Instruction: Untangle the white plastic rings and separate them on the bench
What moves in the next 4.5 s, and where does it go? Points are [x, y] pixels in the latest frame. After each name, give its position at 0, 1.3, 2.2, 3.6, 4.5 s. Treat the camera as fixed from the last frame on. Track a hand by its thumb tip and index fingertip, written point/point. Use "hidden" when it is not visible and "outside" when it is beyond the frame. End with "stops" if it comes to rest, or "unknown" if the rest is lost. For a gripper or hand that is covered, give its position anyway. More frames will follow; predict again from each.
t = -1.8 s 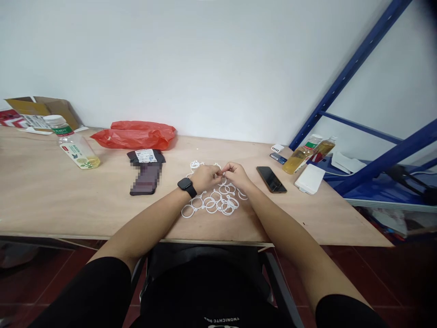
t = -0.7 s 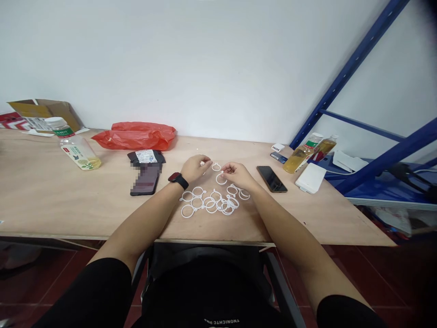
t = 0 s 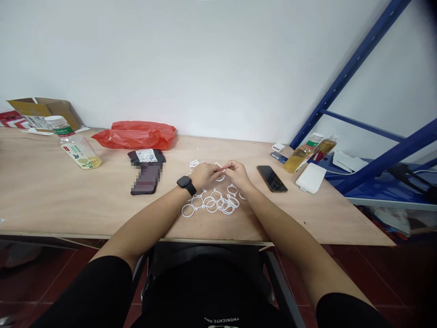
white plastic ring: [220, 176] [232, 177] [219, 173] [225, 171] [225, 171]
white plastic ring: [198, 191] [198, 191] [198, 191] [198, 191] [217, 174]
left hand: [223, 172]/[221, 175] [223, 177]/[221, 176] [220, 169]/[219, 171] [199, 189]/[200, 188] [217, 169]/[214, 169]

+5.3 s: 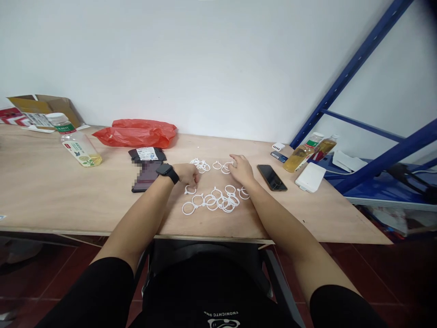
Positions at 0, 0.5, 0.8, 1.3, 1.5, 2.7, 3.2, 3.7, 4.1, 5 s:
white plastic ring: [191, 189] [210, 174] [217, 169] [219, 171] [219, 171] hidden hidden hidden hidden hidden
white plastic ring: [216, 194] [216, 194] [216, 194] [216, 194] [216, 194] [218, 179] [219, 178] [206, 169] hidden hidden
white plastic ring: [230, 190] [230, 190] [230, 190] [230, 190] [230, 190] [230, 190] [230, 190] [230, 188] [222, 173] [219, 174]
left hand: [194, 189]/[195, 184] [211, 174]/[210, 178] [219, 162]/[218, 165] [222, 170]/[221, 172] [222, 168]/[221, 171] [216, 174]/[216, 174] [218, 175]/[217, 175] [207, 165]/[206, 164] [218, 175]/[221, 171] [220, 170]/[218, 176]
right hand: [231, 164]/[229, 156] [212, 177]/[206, 170] [220, 167]/[216, 163] [223, 167]/[222, 167] [224, 166]/[223, 166] [221, 173]/[216, 171] [222, 172]/[219, 173] [228, 189]/[224, 187] [224, 172]/[224, 172] [222, 171]/[220, 169]

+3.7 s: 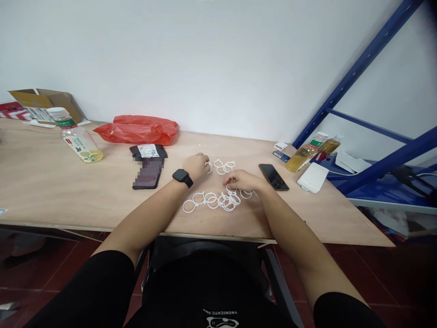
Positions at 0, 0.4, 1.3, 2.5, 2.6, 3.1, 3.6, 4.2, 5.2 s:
white plastic ring: [231, 187] [224, 172] [221, 173] [222, 170] [223, 170] hidden hidden hidden hidden
white plastic ring: [247, 192] [247, 192] [247, 192] [250, 188] [245, 187] [223, 175] [226, 171] [211, 171] hidden
white plastic ring: [245, 194] [245, 194] [245, 194] [248, 190] [244, 188] [240, 186] [240, 186] [240, 186] [225, 176]
left hand: [208, 163]/[208, 163] [220, 174]/[223, 170] [222, 168]/[220, 175] [218, 169]/[216, 166] [219, 170]/[218, 167] [228, 174]/[225, 176] [229, 170]/[226, 173] [213, 168]/[211, 164] [225, 174]/[222, 177]
right hand: [229, 188]/[225, 186] [226, 171]/[226, 170] [224, 169]/[222, 168] [249, 188]/[247, 186] [244, 187]/[245, 186] [224, 174]/[223, 168] [230, 166]/[225, 166] [246, 188]/[248, 184] [226, 172]/[223, 170]

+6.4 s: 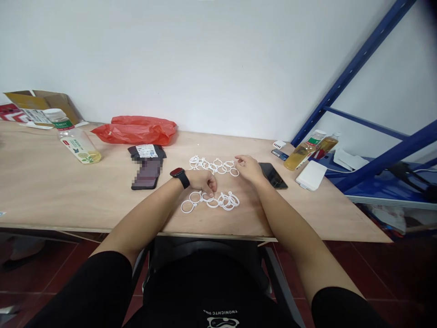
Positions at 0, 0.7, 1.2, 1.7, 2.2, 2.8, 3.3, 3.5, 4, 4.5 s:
white plastic ring: [208, 196] [214, 176] [215, 178] [229, 170] hidden hidden hidden hidden hidden hidden
white plastic ring: hidden hidden hidden [223, 200] [222, 186] [221, 177] [223, 177] [225, 169] [227, 167] hidden
white plastic ring: [212, 202] [212, 202] [212, 202] [212, 202] [212, 202] [212, 202] [212, 202] [212, 202] [213, 191] [219, 174]
left hand: [212, 200]/[213, 193] [219, 180]/[214, 181] [219, 182]/[214, 183] [223, 196]/[220, 193] [222, 185]/[220, 181] [223, 173]/[218, 175] [221, 173]/[219, 175] [223, 173]/[215, 175] [213, 188]/[214, 187] [218, 172]/[221, 164]
right hand: [238, 165]/[235, 158] [219, 176]/[213, 175] [221, 177]/[216, 178] [235, 165]/[231, 162] [226, 167]/[225, 167] [221, 172]/[220, 169] [224, 170]/[222, 169] [229, 164]/[225, 160] [231, 161]/[229, 159] [220, 170]/[221, 169]

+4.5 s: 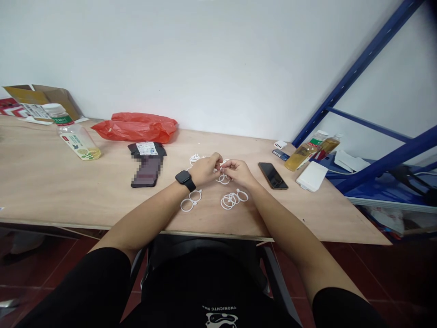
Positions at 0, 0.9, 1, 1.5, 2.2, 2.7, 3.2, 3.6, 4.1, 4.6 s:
white plastic ring: [242, 195] [242, 195] [242, 195] [233, 181] [224, 173] [225, 175] [237, 166] [237, 166] hidden hidden
white plastic ring: [231, 199] [231, 199] [231, 199] [231, 199] [231, 199] [231, 199] [229, 198] [227, 190] [226, 179] [226, 173]
left hand: [219, 171]/[222, 163] [217, 165]/[214, 166] [213, 165]/[209, 166] [222, 165]/[217, 167] [221, 170]/[218, 173] [223, 172]/[220, 174] [212, 164]/[210, 165] [222, 166]/[218, 167] [225, 167]/[223, 170] [225, 170]/[223, 169]
right hand: [220, 169]/[221, 168] [229, 171]/[226, 166] [237, 183]/[232, 177] [233, 181]/[229, 178] [223, 169]/[224, 167] [227, 168]/[225, 169] [231, 203]/[223, 194] [221, 188]/[222, 193] [225, 178]/[224, 183] [225, 176]/[227, 170]

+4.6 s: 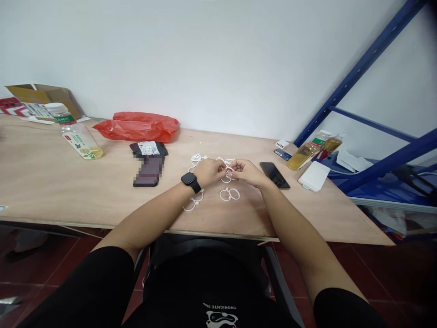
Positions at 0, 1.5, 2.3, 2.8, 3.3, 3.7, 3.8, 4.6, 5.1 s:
white plastic ring: [225, 195] [225, 195] [226, 173] [227, 174] [215, 174] hidden hidden hidden hidden
white plastic ring: [234, 194] [234, 194] [234, 194] [234, 194] [236, 192] [228, 177] stops
left hand: [227, 170]/[225, 169] [227, 169]/[219, 173] [223, 170]/[218, 170] [226, 172]/[221, 171] [213, 162]/[209, 164] [231, 172]/[222, 177] [232, 175]/[223, 179] [228, 173]/[223, 177] [225, 170]/[222, 175]
right hand: [227, 175]/[229, 170] [230, 165]/[227, 160] [227, 170]/[224, 170] [229, 169]/[227, 172] [237, 188]/[230, 186] [228, 175]/[228, 170] [228, 175]/[229, 168] [229, 172]/[228, 169] [229, 168]/[227, 170]

